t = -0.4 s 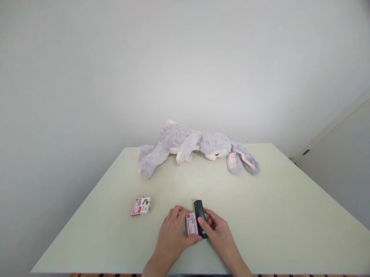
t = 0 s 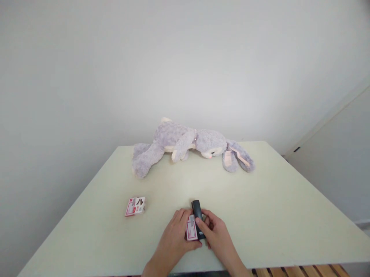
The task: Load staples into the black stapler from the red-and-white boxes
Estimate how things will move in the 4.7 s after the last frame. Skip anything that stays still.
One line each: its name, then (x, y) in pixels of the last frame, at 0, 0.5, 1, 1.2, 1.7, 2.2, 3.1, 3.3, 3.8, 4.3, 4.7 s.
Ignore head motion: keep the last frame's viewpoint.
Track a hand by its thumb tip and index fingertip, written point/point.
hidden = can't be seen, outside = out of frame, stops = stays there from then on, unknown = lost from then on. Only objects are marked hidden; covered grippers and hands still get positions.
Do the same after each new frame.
black stapler: (198, 219) (198, 219) (198, 219) (198, 218) (198, 219) (198, 219) (237, 203) (248, 195) stops
red-and-white staple box: (131, 206) (131, 212) (187, 226) (190, 227) (191, 227) (190, 227) (231, 207) (242, 199) (245, 198) stops
small white box with black picture: (140, 205) (140, 205) (140, 205) (140, 205) (140, 205) (154, 202) (225, 191) (236, 185) stops
left hand: (200, 246)/(197, 215) (127, 225)/(131, 205) (179, 240)/(190, 215) (181, 241)/(195, 214) (186, 241)/(192, 212) (153, 202)/(153, 201) (223, 207)/(229, 202) (235, 201)/(241, 197) (194, 213)/(198, 203) (181, 227)/(181, 207) (181, 226)/(181, 207)
right hand: (199, 219)/(197, 214) (199, 218)/(198, 214) (198, 219)/(197, 214) (198, 219)/(197, 213) (200, 218)/(198, 212) (200, 247)/(200, 211) (235, 220)/(231, 203) (246, 213)/(242, 198) (251, 220)/(251, 213) (196, 219)/(192, 201) (194, 220)/(192, 201)

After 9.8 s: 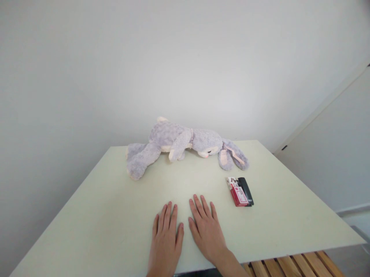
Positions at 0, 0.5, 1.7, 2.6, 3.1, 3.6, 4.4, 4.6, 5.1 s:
black stapler: (246, 192) (246, 192) (200, 212) (201, 213) (213, 212) (194, 209) (202, 207) stops
red-and-white staple box with sliding tray: hidden hidden hidden (178, 223) (186, 220) (186, 226) (194, 227) (196, 226) (183, 230)
red-and-white staple box: (241, 195) (241, 195) (179, 219) (160, 198) stops
small white box with black picture: (232, 182) (232, 182) (182, 201) (184, 194) stops
left hand: (180, 226)/(179, 207) (196, 222)/(200, 215) (180, 222)/(177, 206) (154, 222)/(158, 209) (181, 229)/(184, 214) (183, 238)/(189, 218) (184, 237)/(187, 226) (182, 238)/(185, 223) (183, 238)/(186, 218)
right hand: (191, 219)/(190, 200) (202, 216)/(196, 206) (200, 208)/(202, 202) (200, 213)/(202, 202) (215, 216)/(209, 203) (197, 204)/(195, 200) (201, 223)/(203, 233) (207, 221)/(207, 221) (182, 215)/(181, 216)

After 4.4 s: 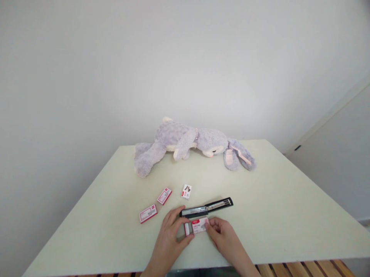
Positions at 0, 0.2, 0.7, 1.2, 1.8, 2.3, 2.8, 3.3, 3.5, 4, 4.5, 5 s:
black stapler: (206, 208) (206, 208) (206, 208) (206, 208) (206, 208) (192, 208) (201, 204) (202, 195) (194, 197) (183, 209) (141, 214) (141, 214)
red-and-white staple box with sliding tray: (198, 225) (199, 225) (187, 227) (193, 224) (197, 221) (197, 223) (154, 227) (166, 213) (176, 211) (175, 213) (130, 220) (130, 220)
red-and-white staple box: (148, 213) (148, 213) (148, 213) (148, 213) (148, 213) (148, 213) (149, 211) hidden hidden hidden (122, 220) (122, 220)
red-and-white staple box: (164, 195) (164, 195) (164, 195) (164, 195) (164, 195) (164, 195) (164, 195) (166, 194) (171, 195) (168, 194) (128, 202) (128, 200)
small white box with black picture: (186, 191) (186, 191) (186, 191) (186, 191) (186, 191) (186, 191) (186, 191) (186, 191) (184, 191) (175, 195) (136, 200) (137, 198)
left hand: (188, 234)/(191, 224) (186, 235)/(189, 221) (187, 236)/(190, 216) (184, 232)/(187, 220) (194, 229)/(194, 216) (196, 232)/(195, 216) (156, 231)/(152, 216) (169, 213)/(165, 195) (179, 210)/(175, 197) (174, 211)/(172, 195) (123, 214)/(121, 200) (190, 218)/(190, 200)
right hand: (205, 222)/(206, 232) (211, 220)/(211, 220) (186, 213)/(185, 213) (201, 226)/(197, 226) (218, 210)/(219, 205) (196, 213)/(197, 210) (205, 209)/(206, 208) (201, 195)/(205, 192) (192, 196)/(194, 189) (182, 210)/(181, 206) (148, 212)/(148, 205) (209, 219)/(207, 200)

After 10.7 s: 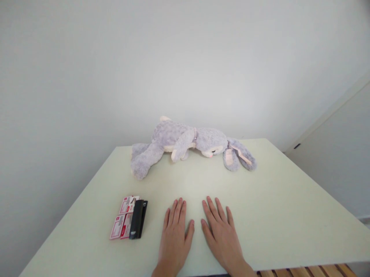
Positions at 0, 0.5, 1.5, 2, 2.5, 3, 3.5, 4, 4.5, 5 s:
black stapler: (138, 219) (138, 219) (138, 219) (138, 219) (168, 210) (196, 202) (200, 202) stops
red-and-white staple box with sliding tray: (126, 225) (126, 225) (126, 225) (126, 225) (126, 225) (126, 225) (127, 224) (129, 225) (156, 231) (202, 229)
left hand: (190, 222)/(188, 203) (190, 222)/(188, 202) (169, 216)/(166, 206) (189, 245)/(191, 223) (165, 248)/(170, 237) (179, 227)/(180, 208) (143, 233)/(136, 220) (140, 239)/(134, 223) (156, 239)/(156, 224) (201, 236)/(203, 212)
right hand: (205, 222)/(204, 202) (205, 222)/(204, 202) (205, 222)/(203, 201) (173, 222)/(178, 199) (171, 216)/(159, 207) (205, 190)/(202, 186) (236, 214)/(230, 207) (207, 226)/(202, 223) (206, 233)/(202, 232) (209, 224)/(211, 232)

